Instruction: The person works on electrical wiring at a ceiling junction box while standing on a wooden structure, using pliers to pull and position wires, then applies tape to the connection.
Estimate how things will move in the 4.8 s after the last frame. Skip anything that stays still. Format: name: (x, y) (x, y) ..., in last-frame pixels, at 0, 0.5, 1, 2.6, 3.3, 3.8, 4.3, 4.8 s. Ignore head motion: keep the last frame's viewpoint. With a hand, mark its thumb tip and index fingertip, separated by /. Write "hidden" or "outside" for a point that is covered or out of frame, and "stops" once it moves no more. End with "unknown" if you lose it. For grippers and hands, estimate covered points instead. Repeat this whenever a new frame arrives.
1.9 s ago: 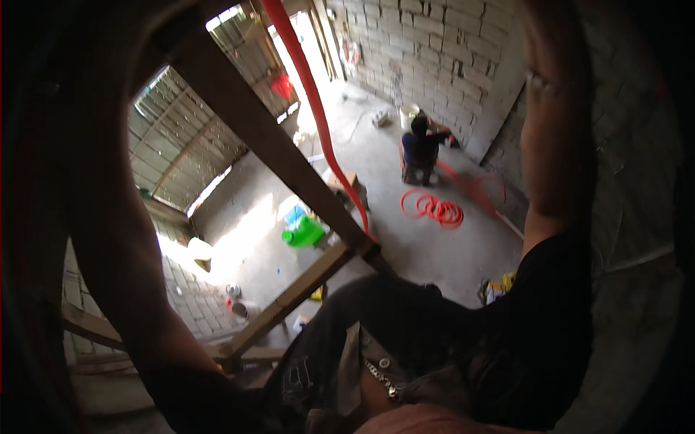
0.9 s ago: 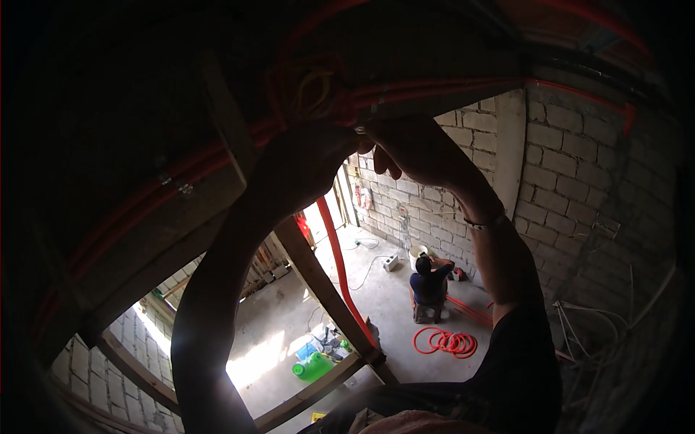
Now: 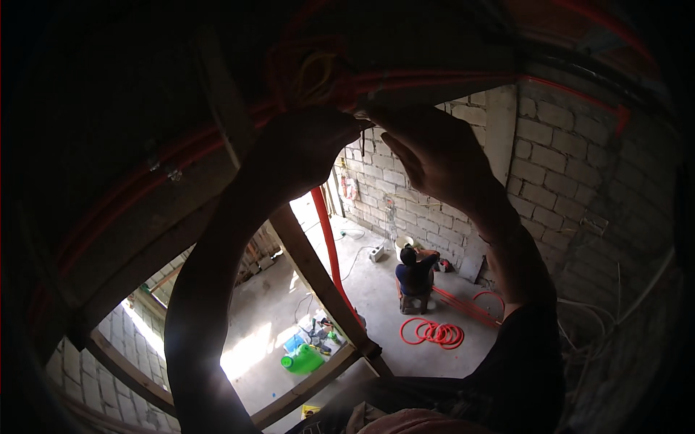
bundle of white electrical wires: (362, 116) (363, 120) (361, 119) (369, 119) (376, 123) (370, 120) (370, 115) (380, 126)
left hand: (350, 139)/(357, 127) (343, 142)/(355, 134) (341, 150)/(352, 134) (345, 157)/(354, 144) (344, 151)/(359, 133) (347, 152)/(354, 137) (339, 150)/(354, 140) (354, 153)/(364, 142)
right hand: (388, 140)/(369, 109) (359, 147)/(362, 118) (363, 156)/(365, 138) (363, 160)/(361, 143) (390, 159)/(377, 140) (374, 156)/(357, 124) (361, 153)/(363, 144) (394, 163)/(385, 173)

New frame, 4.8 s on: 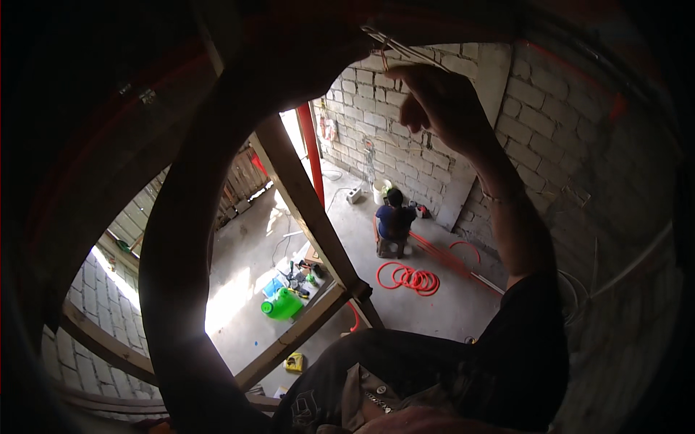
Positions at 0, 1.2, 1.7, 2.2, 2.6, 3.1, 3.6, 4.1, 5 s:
pliers with pale handles: hidden (368, 344) (379, 340) (449, 324) (437, 292) (449, 274) (410, 226) (397, 255) (400, 274)
bundle of white electrical wires: (389, 43) hidden hidden (418, 43) (379, 25) stops
right hand: (407, 78)/(392, 91) (379, 359)/(380, 360) (384, 352)/(385, 356) (455, 289)/(443, 303) (461, 267)/(443, 273) (451, 261)/(465, 241) (474, 253)/(435, 254) (404, 285)/(403, 288) (394, 296)/(397, 280)

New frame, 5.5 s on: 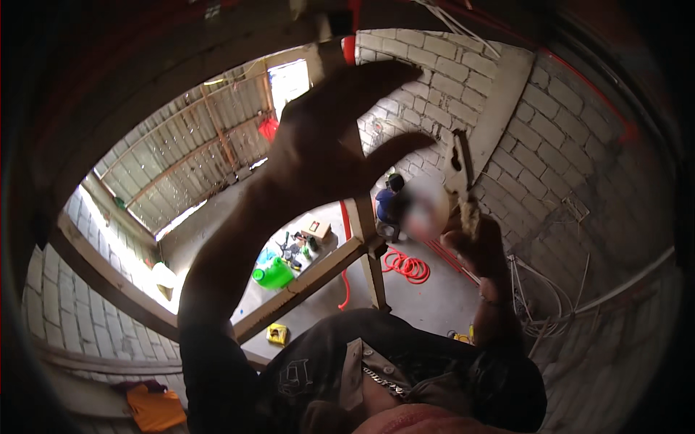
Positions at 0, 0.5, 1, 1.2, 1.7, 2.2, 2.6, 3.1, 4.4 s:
pliers with pale handles: (460, 190) (542, 101) (510, 67) (506, 62) (495, 58) (488, 57) (488, 57) (480, 69) (521, 98)
bundle of white electrical wires: (447, 20) (452, 22) (437, 19) (434, 12) (436, 15) (434, 15) (434, 12) (427, 14) (439, 16)
left hand: (423, 144)/(418, 79) (447, 1)/outside (427, 23)/(438, 12) (413, 15)/(430, 11) (430, 22)/(439, 14) (428, 26)/(438, 17) (417, 22)/(424, 18) (404, 32)/(411, 28) (432, 12)/(428, 4)
right hand: (445, 233)/(439, 217) (542, 140)/(548, 112) (546, 116)/(543, 88) (545, 111)/(544, 83) (534, 109)/(530, 82) (530, 95)/(531, 77) (528, 95)/(528, 81) (519, 114)/(515, 96) (511, 138)/(500, 135)

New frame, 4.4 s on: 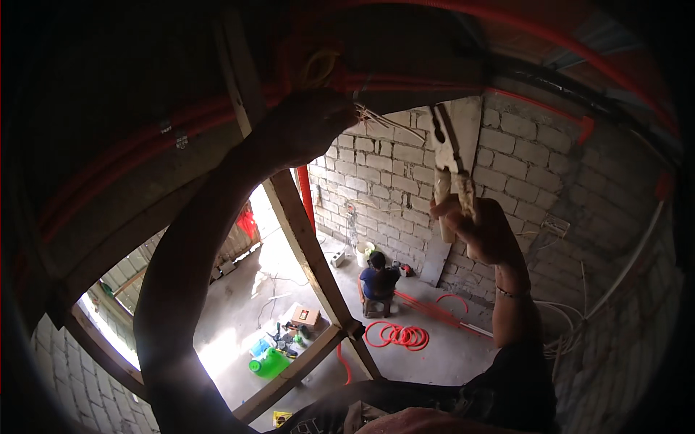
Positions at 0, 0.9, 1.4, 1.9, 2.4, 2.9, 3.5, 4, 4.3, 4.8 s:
pliers with pale handles: (452, 174) (439, 153) (433, 153) (432, 139) (424, 138) stops
left hand: (357, 123)/(354, 113) (360, 134)/(356, 116) (379, 129)/(362, 114) (363, 122)/(365, 112) (361, 122)/(366, 111) (363, 122)/(366, 113) (358, 124)/(361, 116) (355, 124)/(357, 116) (358, 128)/(364, 121) (361, 130)/(366, 119)
right hand: (447, 215)/(440, 212) (456, 197)/(456, 180) (473, 184)/(460, 156) (473, 177)/(465, 148) (466, 177)/(457, 147) (462, 168)/(453, 144) (455, 171)/(452, 155) (454, 174)/(452, 159) (459, 172)/(451, 154) (466, 163)/(454, 143)

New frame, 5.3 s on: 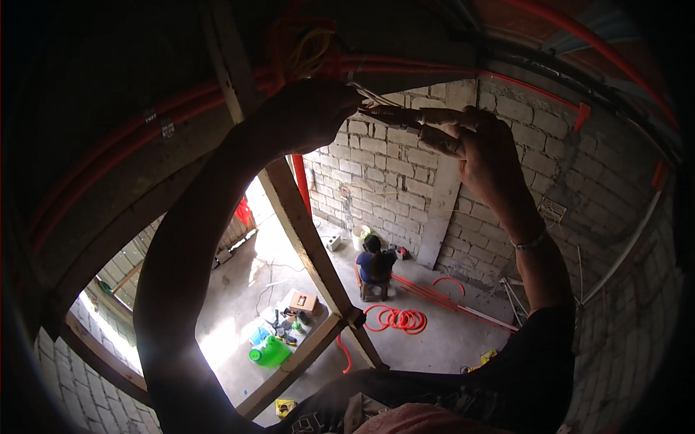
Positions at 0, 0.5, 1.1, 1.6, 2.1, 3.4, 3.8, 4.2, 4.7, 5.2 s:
pliers with pale handles: (418, 124) (417, 125) (418, 126) (401, 162) (421, 179) (432, 82) (446, 103) (427, 96) (417, 92) (421, 90)
left hand: (354, 112)/(359, 100) (353, 111)/(360, 100) (355, 110)/(365, 97) (334, 118)/(343, 117) (350, 107)/(357, 95) (353, 92)/(356, 91) (360, 85)/(349, 91) (342, 87)/(348, 85) (345, 89)/(349, 84) (348, 93)/(351, 87)
right hand: (463, 152)/(454, 128) (462, 149)/(446, 130) (459, 150)/(449, 132) (429, 185)/(434, 204) (452, 205)/(420, 228) (410, 124)/(412, 118) (464, 140)/(459, 120) (470, 129)/(458, 97) (464, 121)/(455, 90) (471, 110)/(460, 82)

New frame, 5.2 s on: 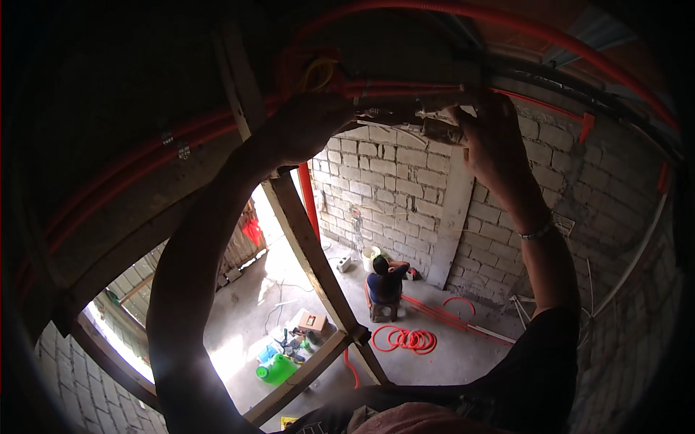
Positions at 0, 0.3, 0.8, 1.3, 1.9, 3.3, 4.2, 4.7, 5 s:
pliers with pale handles: (418, 115) (418, 114) (399, 180) (420, 207) (422, 116) (411, 121) (401, 162) (406, 200) (438, 139)
left hand: (349, 121)/(352, 114) (343, 128)/(352, 117) (331, 140)/(344, 135) (339, 139)/(344, 131) (349, 110)/(343, 122) (346, 132)/(344, 129) (332, 139)/(344, 135) (344, 141)/(345, 138) (347, 116)/(345, 122)
right hand: (467, 132)/(454, 105) (466, 132)/(455, 109) (425, 209)/(427, 221) (446, 240)/(420, 258) (465, 143)/(453, 114) (450, 141)/(446, 121) (428, 189)/(428, 189) (442, 218)/(419, 241) (453, 170)/(449, 152)

